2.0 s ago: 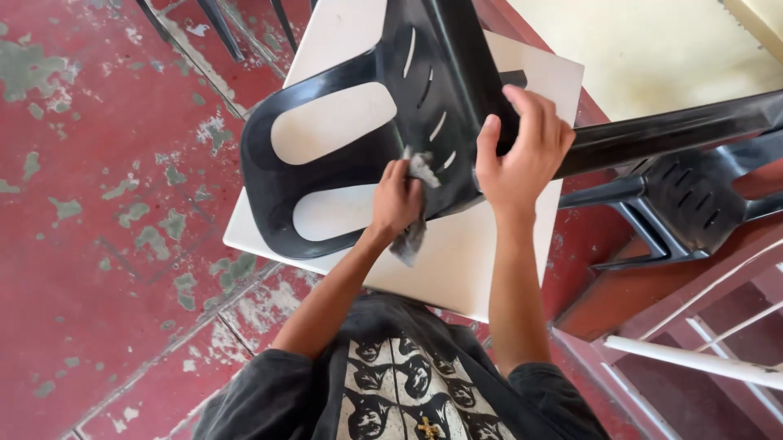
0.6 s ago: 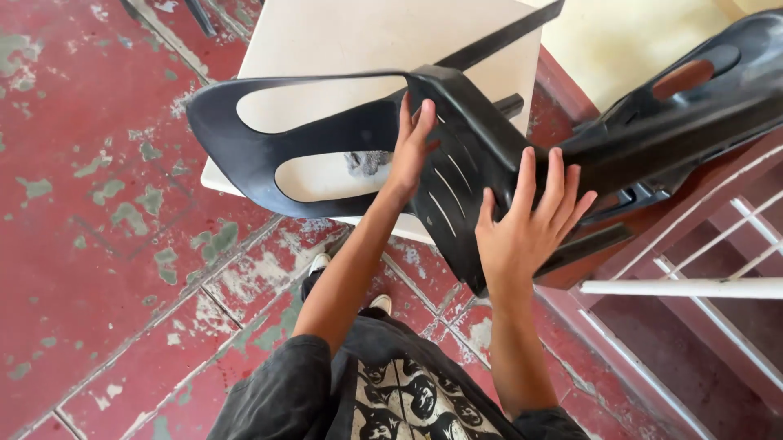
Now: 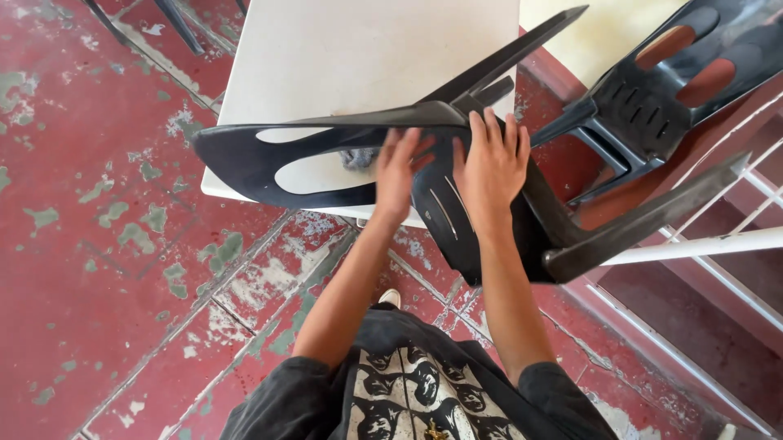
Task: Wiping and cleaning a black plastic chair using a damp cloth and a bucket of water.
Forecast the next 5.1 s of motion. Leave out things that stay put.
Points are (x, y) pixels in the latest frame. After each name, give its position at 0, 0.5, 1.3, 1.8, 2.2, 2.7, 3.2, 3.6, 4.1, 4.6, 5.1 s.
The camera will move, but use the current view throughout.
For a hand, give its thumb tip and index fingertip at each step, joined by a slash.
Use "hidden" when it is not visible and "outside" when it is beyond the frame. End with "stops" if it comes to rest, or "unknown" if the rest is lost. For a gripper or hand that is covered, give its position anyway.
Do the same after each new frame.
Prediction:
black plastic chair: (447, 171) (471, 189) (542, 273) (639, 352) (692, 348) (740, 283) outside outside outside outside outside
left hand: (412, 132)/(410, 118) (300, 156)/(245, 155) (414, 189)/(386, 174) (574, 272)/(573, 266) (707, 303)/(706, 293) outside outside outside outside outside outside
right hand: (461, 141)/(477, 114) (372, 138)/(383, 116) (532, 224)/(534, 220) (691, 356)/(721, 397) (746, 350)/outside outside outside outside outside outside outside

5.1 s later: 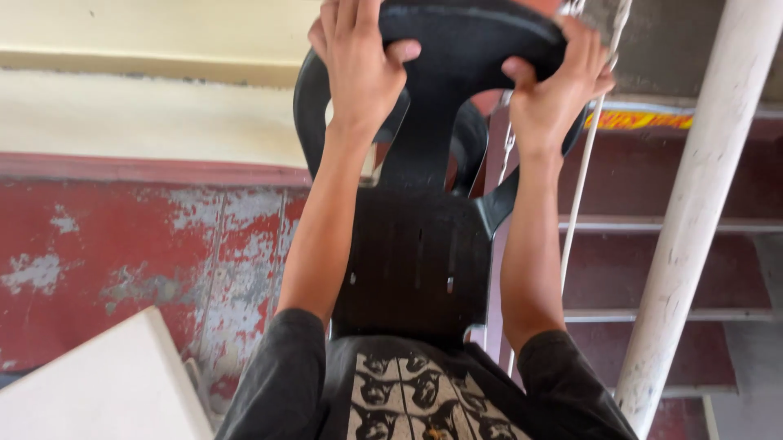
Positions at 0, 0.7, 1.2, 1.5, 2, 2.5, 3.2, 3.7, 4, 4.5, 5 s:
black plastic chair: (422, 196) (446, 174) (441, 188) (439, 199) (442, 211) (443, 222) (422, 223) (414, 230) stops
left hand: (421, 30)/outside (419, 131)/(420, 110) (403, 91)/(392, 71) (386, 159)/(366, 143) (387, 270)/(368, 285) (390, 289)/(362, 283) (366, 322)/(339, 322) (353, 394)/(354, 391) outside outside outside
right hand: (504, 66)/(559, 28) (480, 116)/(483, 100) (464, 92)/(475, 66) (471, 140)/(485, 114) (496, 259)/(506, 276) (478, 283)/(508, 267) (458, 293)/(461, 270) (385, 327)/(376, 324) (310, 415)/(304, 414) outside outside

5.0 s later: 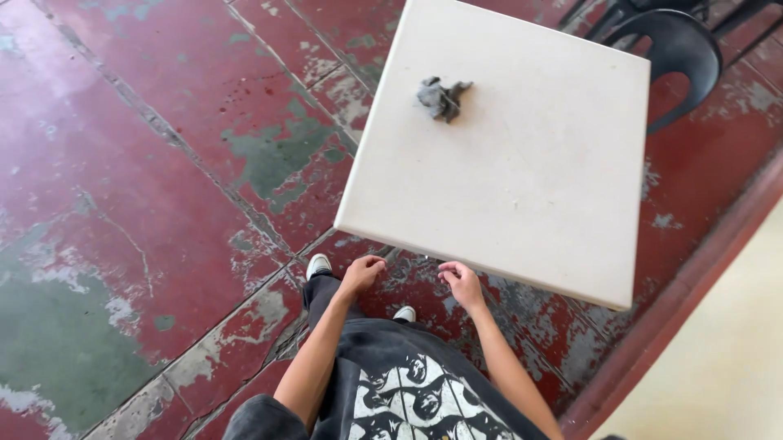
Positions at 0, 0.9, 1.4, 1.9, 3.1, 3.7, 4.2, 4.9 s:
gray cloth: (442, 99) (442, 99) (442, 99) (452, 65) outside outside (575, 2) (576, 102)
left hand: (381, 260)/(383, 260) (369, 41)/(372, 47) (400, 43)/(406, 36) (443, 11)/(456, 4) outside outside outside (606, 56)/(598, 61)
right hand: (447, 269)/(441, 264) (384, 68)/(381, 65) (422, 59)/(434, 71) outside/(456, 2) outside outside outside (643, 44)/(644, 51)

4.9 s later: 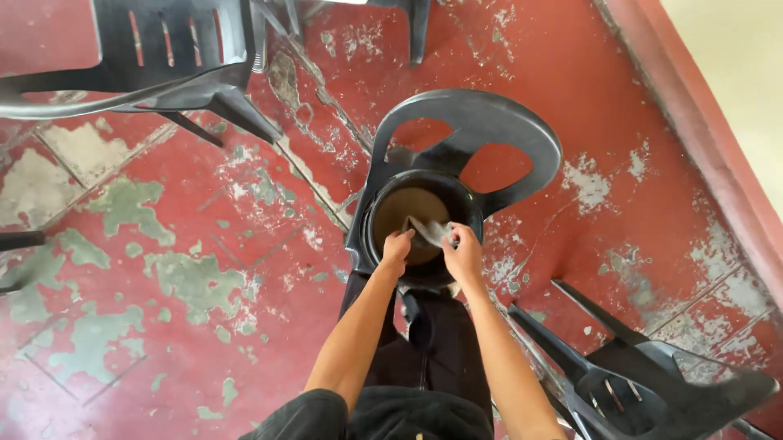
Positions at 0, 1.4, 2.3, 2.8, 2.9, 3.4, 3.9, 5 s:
gray cloth: (429, 231) (415, 211) (413, 206) (415, 209) (413, 212) (412, 200) (405, 191) (401, 168)
left hand: (411, 229)/(407, 228) (419, 200)/(416, 203) (428, 195)/(426, 199) (417, 199)/(413, 197) (413, 197)/(407, 193) (412, 189)/(412, 197) (400, 185)/(394, 194) (403, 170)/(410, 179)
right hand: (445, 234)/(455, 235) (434, 194)/(418, 193) (426, 213)/(416, 212) (438, 218)/(431, 217) (427, 222)/(421, 222) (418, 198)/(408, 198) (415, 189)/(406, 192) (402, 170)/(397, 172)

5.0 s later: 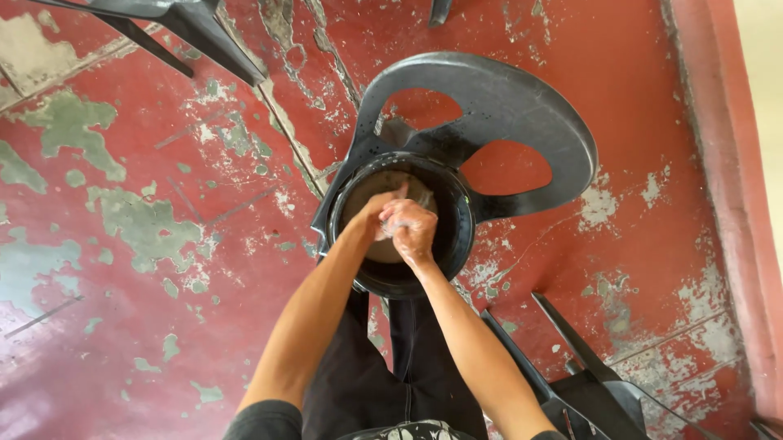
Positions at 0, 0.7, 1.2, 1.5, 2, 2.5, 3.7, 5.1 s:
gray cloth: (399, 218) (377, 223) (380, 220) (414, 259) (490, 338) (567, 416) hidden hidden
black plastic chair: (593, 401) (593, 401) (593, 401) (593, 401) (593, 401) outside outside outside
left hand: (403, 188)/(412, 199) (398, 208)/(392, 213) (382, 199)/(398, 206) (414, 225)/(430, 251) (505, 342)/(514, 324) (547, 409)/(567, 428) outside outside
right hand: (401, 220)/(393, 228) (345, 239)/(350, 240) (385, 222)/(388, 213) (406, 266)/(415, 242) (513, 404)/(551, 425) (522, 410)/(548, 417) outside/(407, 438) outside

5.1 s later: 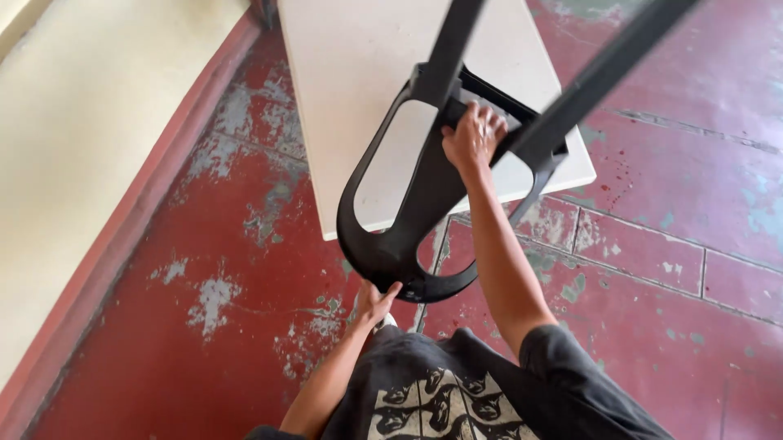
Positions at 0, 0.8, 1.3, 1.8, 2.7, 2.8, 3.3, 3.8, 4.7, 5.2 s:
gray cloth: hidden (429, 237) (411, 220) (412, 218) (421, 217) (421, 205) (476, 170) (446, 77) (463, 126) (437, 127)
black plastic chair: (453, 153) (451, 121) (433, 95) (463, 92) stops
left hand: (400, 283)/(382, 271) (441, 210)/(428, 196) (405, 188)/(394, 187) (402, 182)/(399, 177) (418, 205)/(424, 190) (413, 188)/(416, 177) (442, 190)/(446, 174) (455, 132)/(446, 98) (440, 116)/(424, 88) (427, 94)/(419, 68)
right hand: (445, 132)/(472, 106) (451, 177)/(473, 141) (432, 136)/(452, 98) (418, 209)/(421, 188) (450, 197)/(449, 196) (450, 193)/(450, 193) (509, 138)/(507, 136) (457, 139)/(463, 105) (443, 114)/(442, 84) (437, 88)/(426, 56)

